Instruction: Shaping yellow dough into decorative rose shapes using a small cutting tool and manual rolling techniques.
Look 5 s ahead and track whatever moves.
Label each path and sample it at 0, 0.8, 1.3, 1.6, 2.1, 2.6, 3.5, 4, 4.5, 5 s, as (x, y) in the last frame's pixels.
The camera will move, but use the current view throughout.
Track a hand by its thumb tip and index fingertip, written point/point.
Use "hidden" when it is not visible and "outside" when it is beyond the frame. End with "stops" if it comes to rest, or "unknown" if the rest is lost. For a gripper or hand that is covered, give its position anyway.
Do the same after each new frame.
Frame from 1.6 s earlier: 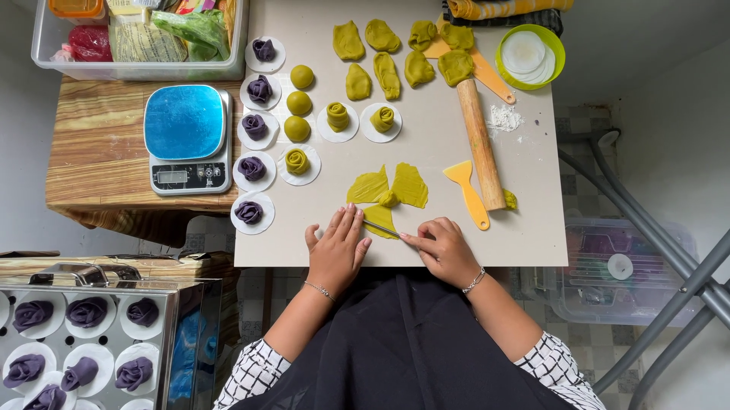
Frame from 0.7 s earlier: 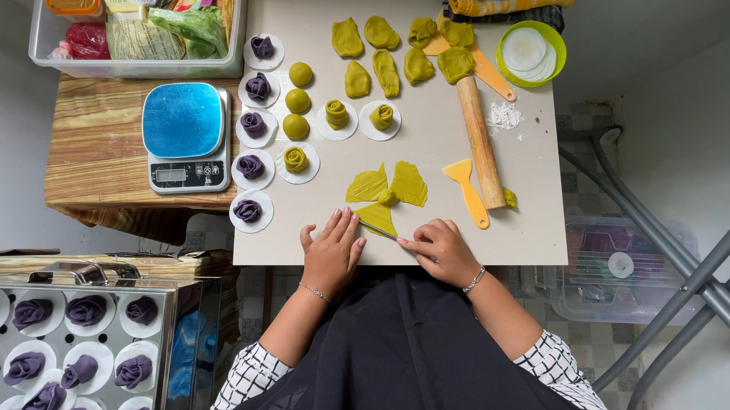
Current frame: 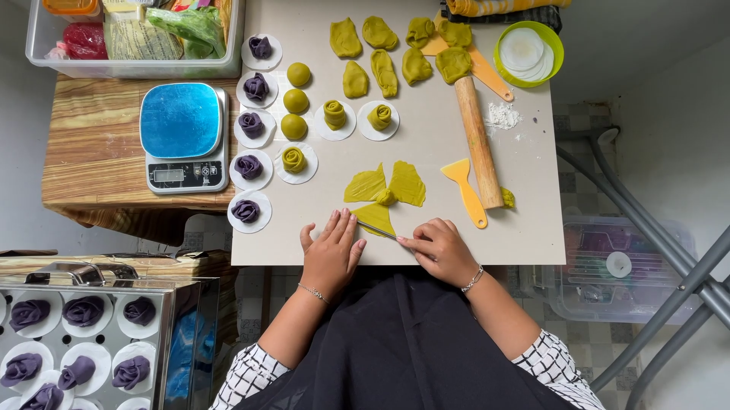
thin metal rod: (381, 231) (378, 234) (386, 219) (393, 212) (388, 211) (390, 219) (386, 223) (385, 222) stops
left hand: (365, 241)/(355, 217) (362, 247)/(353, 223) (367, 243)/(359, 215) (374, 228)/(364, 198) (374, 226)/(372, 199) (375, 232)/(370, 206) (374, 238)/(365, 212) (373, 234)/(368, 208) (368, 241)/(364, 215) (379, 243)/(369, 215)
right hand: (413, 249)/(402, 243) (412, 249)/(403, 246) (419, 234)/(413, 227) (426, 228)/(415, 219) (425, 232)/(409, 223) (422, 235)/(407, 231) (416, 242)/(405, 236) (414, 240)/(404, 234) (412, 246)/(402, 241) (410, 247)/(401, 241)

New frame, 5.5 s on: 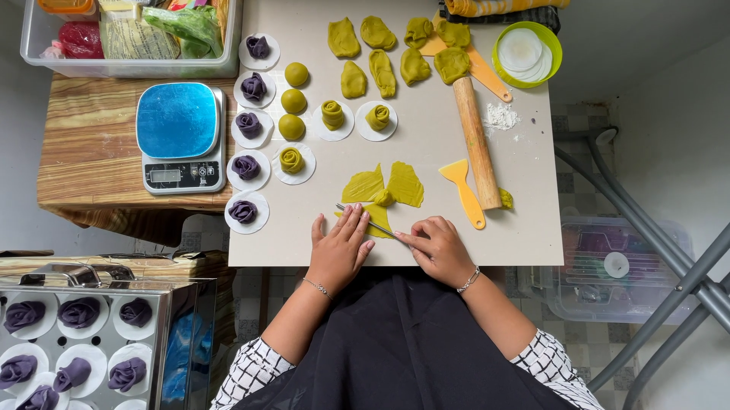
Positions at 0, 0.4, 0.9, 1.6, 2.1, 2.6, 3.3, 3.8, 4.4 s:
thin metal rod: (378, 227) (377, 231) (377, 233) (376, 233) (376, 234) (374, 237) (371, 236) (382, 215) (392, 202)
left hand: (373, 242)/(368, 214) (367, 245)/(365, 218) (366, 249)/(363, 223) (368, 247)/(363, 219) (370, 252)/(366, 227) (367, 257)/(363, 232) (363, 259)/(360, 235) (350, 257)/(349, 234) (370, 260)/(370, 236)
right hand: (411, 246)/(399, 238) (408, 251)/(397, 244) (405, 255)/(395, 248) (407, 253)/(395, 245) (405, 255)/(394, 248) (402, 262)/(396, 247) (404, 255)/(410, 253) (421, 230)/(424, 233) (432, 221)/(432, 227)

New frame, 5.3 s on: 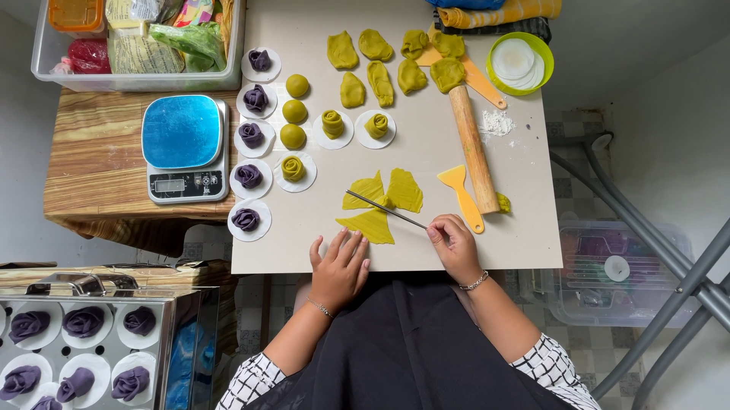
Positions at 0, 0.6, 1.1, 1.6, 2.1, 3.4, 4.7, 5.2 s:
thin metal rod: (390, 211) (391, 209) (438, 171) (433, 150) (439, 148) stops
small yellow plastic scraper: (462, 196) (462, 196) (462, 196) (462, 196) (458, 185) (469, 191) (455, 210) (445, 205)
left hand: (368, 262)/(367, 241) (359, 248)/(359, 227) (377, 229)/(358, 197) (381, 229)/(359, 196) (377, 225)/(355, 194) (366, 222)/(345, 196) (365, 222)/(344, 195) unknown
right hand: (431, 227)/(431, 232) (432, 225)/(432, 231) (457, 204)/(457, 214) (445, 188)/(449, 197) (457, 220)/(466, 209) (473, 225)/(477, 227) (486, 222)/(482, 214) (473, 216)/(469, 209)

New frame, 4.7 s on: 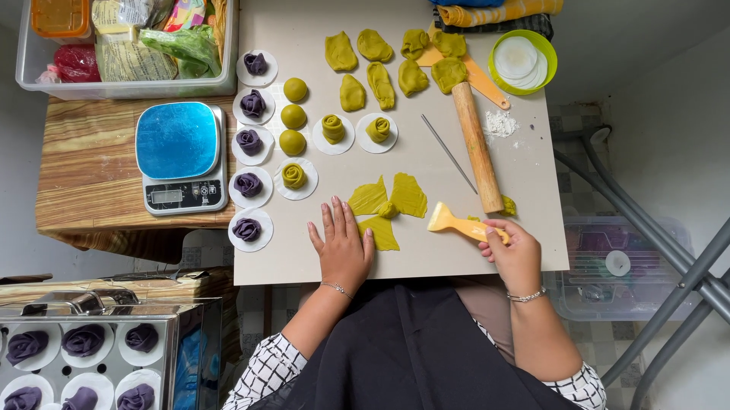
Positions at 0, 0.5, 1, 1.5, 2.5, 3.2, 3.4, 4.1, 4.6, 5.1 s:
small yellow plastic scraper: (464, 225) (453, 219) (442, 209) (437, 195) (431, 174) (421, 171) stops
right hand: (491, 229)/(487, 221) (478, 223)/(474, 215) (466, 210)/(461, 204) (455, 190)/(449, 184) (464, 171)/(454, 167) (411, 202)/(409, 187) (410, 205)/(411, 201) (405, 207)/(409, 192) (404, 207)/(411, 191) (395, 222)/(405, 208)

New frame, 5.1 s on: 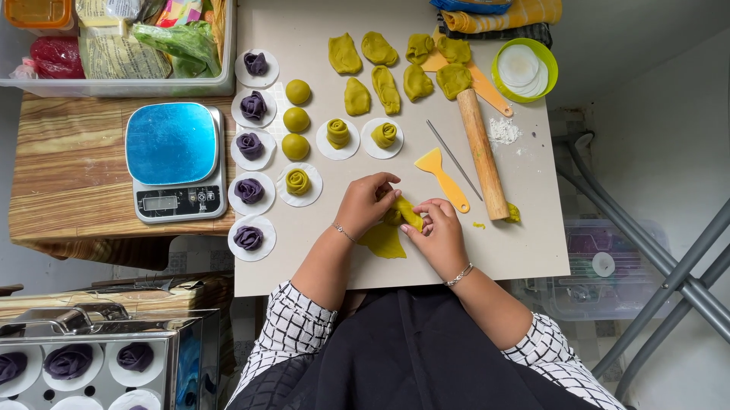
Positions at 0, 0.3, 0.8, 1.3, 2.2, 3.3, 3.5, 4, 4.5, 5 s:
left hand: (396, 194)/(398, 183) (395, 196)/(402, 181) (394, 206)/(399, 202) (395, 215)/(395, 204) (390, 220)/(380, 222) (391, 228)/(382, 224) (387, 222)/(381, 224) (390, 220)/(383, 220) (391, 212)/(385, 217) (390, 213)/(387, 219)
right hand: (406, 226)/(417, 213) (408, 226)/(416, 213) (408, 221)/(412, 214) (406, 221)/(411, 217) (399, 228)/(405, 230) (402, 231)/(405, 232) (402, 231)/(406, 234) (402, 232)/(406, 236) (394, 235)/(395, 235) (394, 228)/(401, 237)

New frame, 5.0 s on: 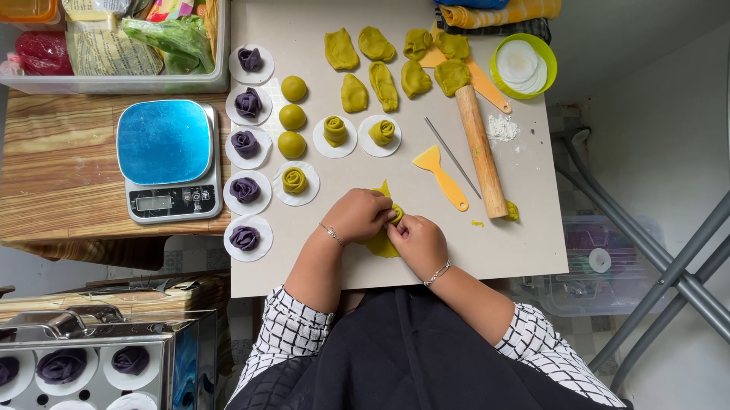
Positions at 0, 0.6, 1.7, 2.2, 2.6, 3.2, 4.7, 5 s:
left hand: (389, 213)/(386, 219) (390, 227)/(382, 206) (399, 225)/(399, 207) (406, 230)/(402, 209) (405, 229)/(400, 209) (404, 229)/(400, 209) (369, 201)/(364, 189) (368, 235)/(360, 208)
right hand: (392, 228)/(400, 237) (395, 224)/(396, 205) (401, 226)/(405, 208) (418, 206)/(410, 208) (414, 217)/(408, 213) (420, 216)/(410, 212) (456, 194)/(460, 191) (467, 164)/(465, 164)

